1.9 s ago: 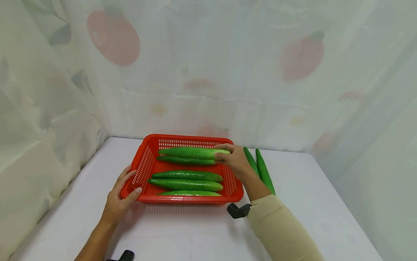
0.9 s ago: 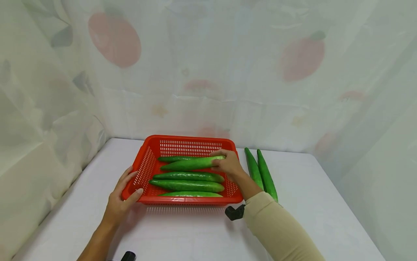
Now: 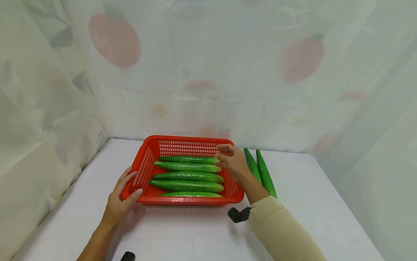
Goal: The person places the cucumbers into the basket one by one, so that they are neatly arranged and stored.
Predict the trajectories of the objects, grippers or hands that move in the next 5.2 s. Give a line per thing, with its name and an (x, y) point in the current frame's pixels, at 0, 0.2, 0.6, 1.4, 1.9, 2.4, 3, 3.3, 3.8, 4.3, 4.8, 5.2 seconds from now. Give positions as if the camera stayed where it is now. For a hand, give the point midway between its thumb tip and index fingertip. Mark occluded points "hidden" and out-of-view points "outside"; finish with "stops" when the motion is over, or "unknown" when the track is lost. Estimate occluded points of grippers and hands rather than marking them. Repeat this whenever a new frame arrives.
right hand: (212, 151) (214, 151) (222, 151) (250, 155) (266, 161) (278, 169) (280, 179) (277, 184) (274, 189) (269, 192) (272, 193) (276, 193)

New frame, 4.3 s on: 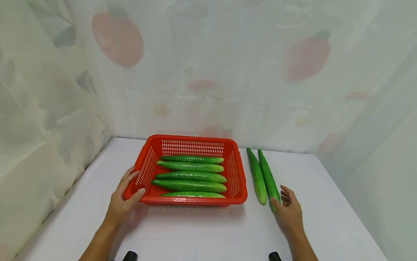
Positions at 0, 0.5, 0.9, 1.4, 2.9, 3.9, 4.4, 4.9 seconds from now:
green cucumber: (270, 179) (270, 179) (272, 180) (271, 179) (286, 174) (271, 164) (251, 164) (228, 166)
right hand: (273, 193) (275, 194) (280, 194) (276, 195) (301, 188) (294, 177) (275, 174) (253, 171)

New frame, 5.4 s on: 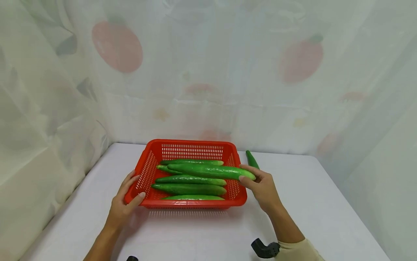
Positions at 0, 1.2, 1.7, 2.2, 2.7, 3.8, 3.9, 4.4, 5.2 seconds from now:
green cucumber: (211, 171) (192, 186) (190, 188) (187, 190) stops
right hand: (235, 172) (209, 178) (211, 181) (214, 177) (233, 167) (273, 166) (274, 167) (271, 172) (263, 180)

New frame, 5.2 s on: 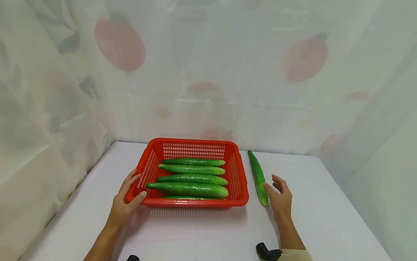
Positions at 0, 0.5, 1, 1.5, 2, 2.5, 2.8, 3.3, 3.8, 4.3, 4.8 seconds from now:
green cucumber: (259, 178) (259, 178) (259, 178) (263, 176) (267, 174) (273, 168) (276, 164) (268, 157) (255, 153) (238, 154) (219, 158)
right hand: (265, 180) (259, 184) (258, 188) (268, 186) (275, 183) (284, 178) (289, 174) (284, 167) (274, 163) (257, 161) (238, 162)

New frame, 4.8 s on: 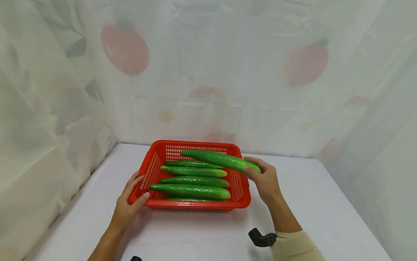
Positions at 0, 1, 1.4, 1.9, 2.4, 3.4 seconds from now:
green cucumber: (222, 160) (201, 169) (196, 173) (195, 176) (193, 178) (193, 180)
right hand: (240, 164) (217, 168) (212, 170) (210, 171) (210, 171) (219, 165)

